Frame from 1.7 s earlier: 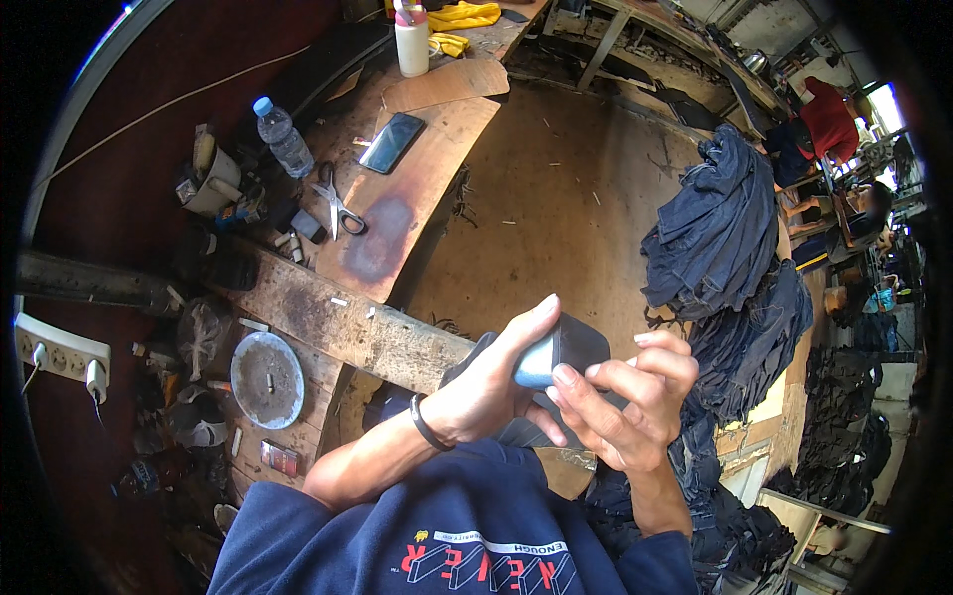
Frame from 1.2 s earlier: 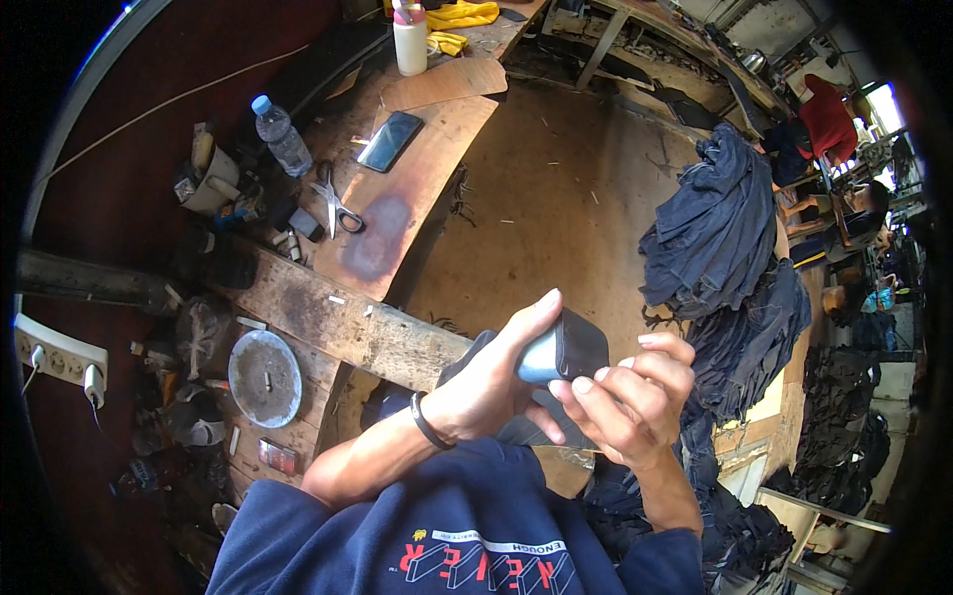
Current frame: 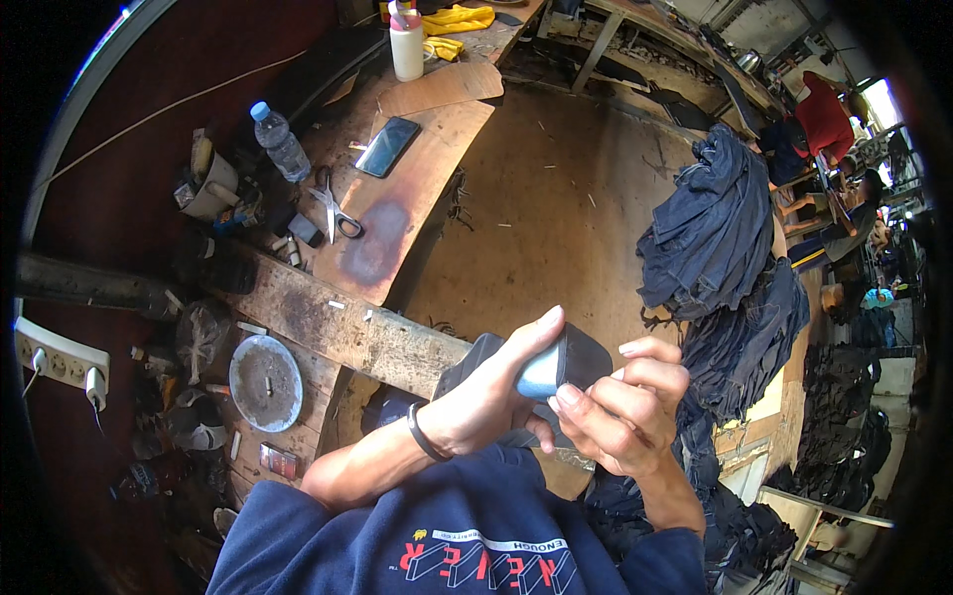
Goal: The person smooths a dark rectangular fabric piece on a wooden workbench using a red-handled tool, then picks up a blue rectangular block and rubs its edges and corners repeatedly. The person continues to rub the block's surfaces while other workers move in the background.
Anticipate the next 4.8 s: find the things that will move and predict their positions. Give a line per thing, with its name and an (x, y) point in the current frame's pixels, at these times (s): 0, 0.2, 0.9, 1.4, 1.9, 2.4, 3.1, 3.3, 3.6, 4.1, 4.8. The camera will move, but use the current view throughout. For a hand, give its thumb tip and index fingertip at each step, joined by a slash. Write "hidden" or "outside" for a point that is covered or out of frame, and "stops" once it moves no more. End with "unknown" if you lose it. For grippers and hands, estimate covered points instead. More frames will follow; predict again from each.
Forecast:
blue-gray rectangular block: (563, 363) (564, 362) (559, 354) (557, 349) (558, 352) (548, 350) (537, 337) (536, 337) (528, 326) (528, 332) (535, 334)
left hand: (539, 308)/(586, 366) (533, 306)/(591, 369) (521, 296)/(588, 355) (521, 292)/(590, 349) (521, 296)/(588, 344) (544, 328)/(571, 309) (542, 343)/(545, 287) (541, 345)/(541, 284) (543, 352)/(530, 276) (558, 377)/(533, 278) (540, 326)/(550, 296)
right hand: (547, 409)/(552, 404) (547, 408)/(560, 401) (547, 404)/(550, 394) (549, 390)/(557, 385) (546, 390)/(582, 374) (566, 388)/(602, 340) (558, 392)/(581, 379) (559, 385)/(580, 371) (563, 386)/(579, 370) (566, 394)/(584, 385) (560, 384)/(575, 368)

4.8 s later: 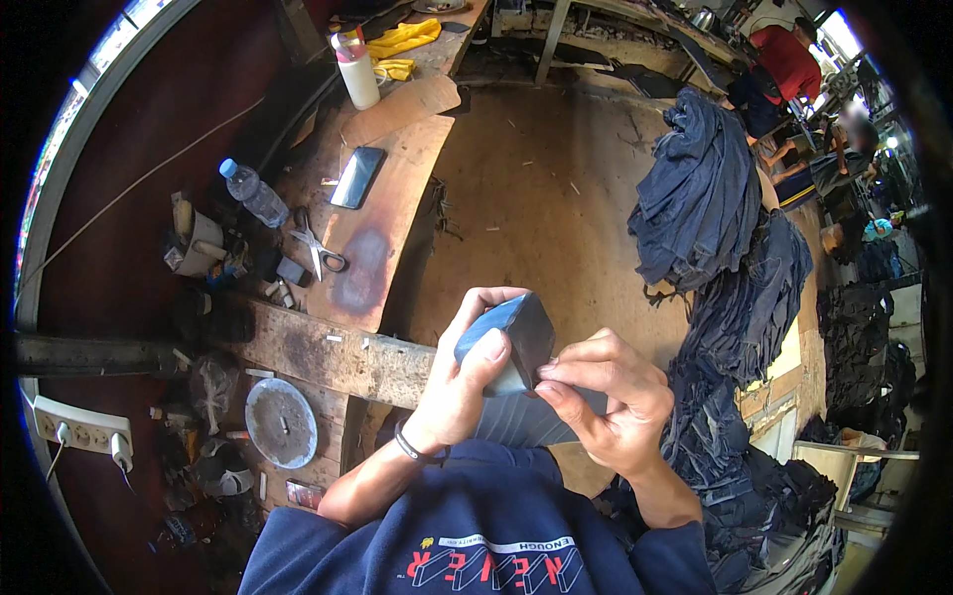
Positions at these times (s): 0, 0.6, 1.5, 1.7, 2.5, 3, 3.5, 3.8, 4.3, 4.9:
left hand: (502, 334)/(523, 299) (507, 350)/(520, 305) (497, 346)/(518, 298) (496, 343)/(515, 298) (496, 353)/(509, 293) (503, 362)/(505, 292) (498, 362)/(506, 292) (500, 365)/(499, 288) (494, 370)/(502, 288) (454, 373)/(487, 291)
right hand: (539, 385)/(550, 368) (548, 382)/(556, 375) (556, 358)/(562, 358) (557, 350)/(562, 351) (552, 378)/(559, 339) (550, 362)/(560, 358) (549, 366)/(547, 360) (547, 359)/(549, 354) (560, 350)/(557, 345) (562, 339)/(559, 340)

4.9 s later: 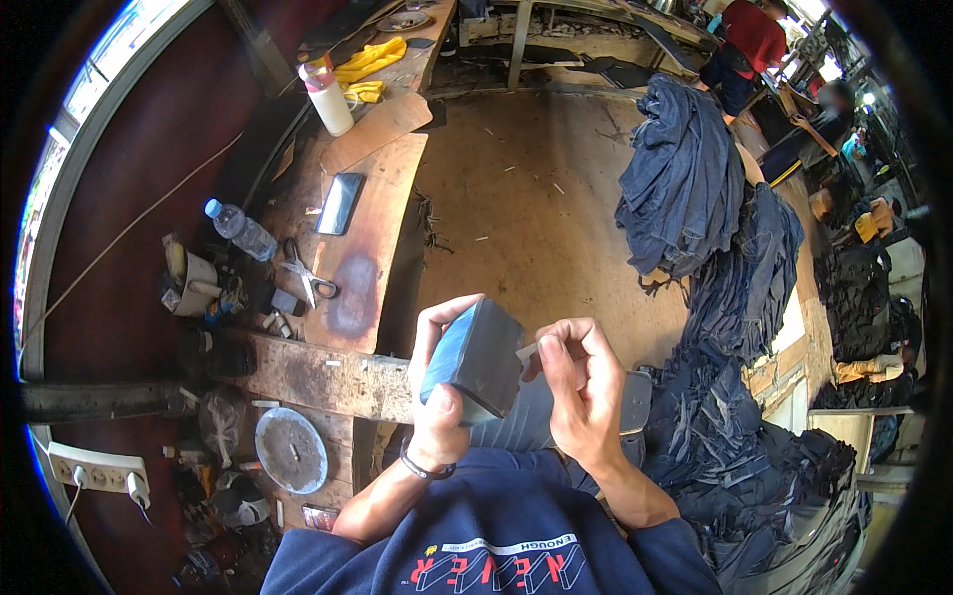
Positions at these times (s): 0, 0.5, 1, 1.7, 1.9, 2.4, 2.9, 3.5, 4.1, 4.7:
blue-gray rectangular block: (475, 358) (475, 358) (476, 361) (394, 362) (361, 353) (300, 366) (278, 371) (260, 395) (275, 371) (285, 351)
small thin gray strip: (527, 351) (532, 334) (532, 325) (533, 283) (490, 278) hidden hidden hidden hidden hidden
left hand: (437, 386)/(468, 303) (437, 386)/(470, 304) (438, 388)/(471, 305) (331, 364)/(408, 318) (289, 356)/(381, 316) (234, 359)/(328, 319) (225, 368)/(298, 326) (202, 385)/(304, 348) (216, 370)/(307, 326) (242, 355)/(296, 314)
right hand: (544, 341)/(543, 343) (555, 317)/(549, 322) (558, 304)/(551, 312) (550, 277)/(537, 278) (498, 270)/(493, 278) (418, 283)/(435, 299) (412, 296)/(429, 309) (416, 302)/(427, 300) (362, 306)/(357, 294) (293, 399)/(266, 383)

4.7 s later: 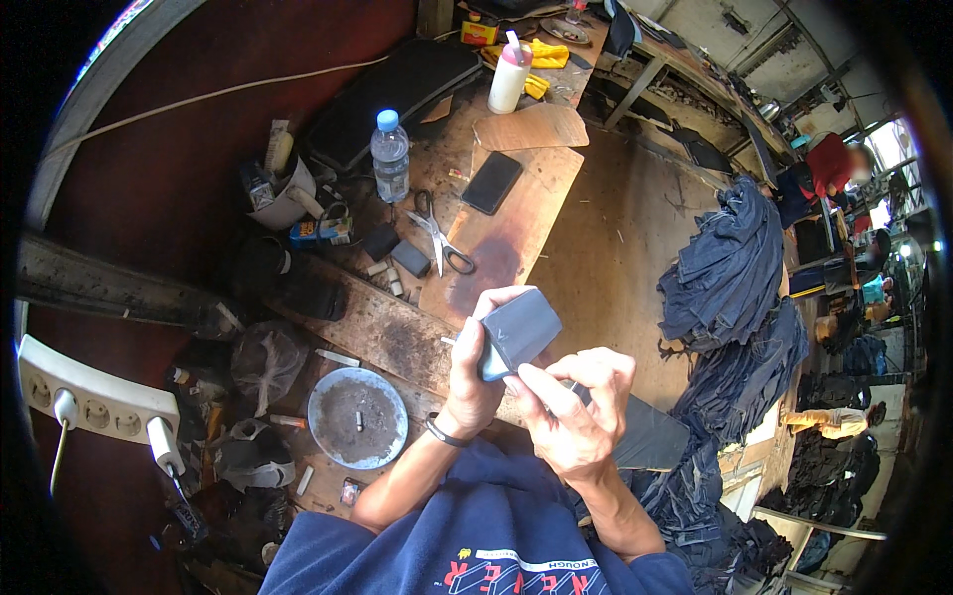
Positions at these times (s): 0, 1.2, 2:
blue-gray rectangular block: (518, 333) (652, 417) hidden
folded faded denim jeans: hidden (701, 501) (582, 488)
left hand: (464, 321)/(526, 296) (642, 394)/(640, 397) (590, 506)/(580, 494)
right hand: (516, 387)/(523, 369) (628, 427)/(678, 410) (586, 480)/(585, 488)

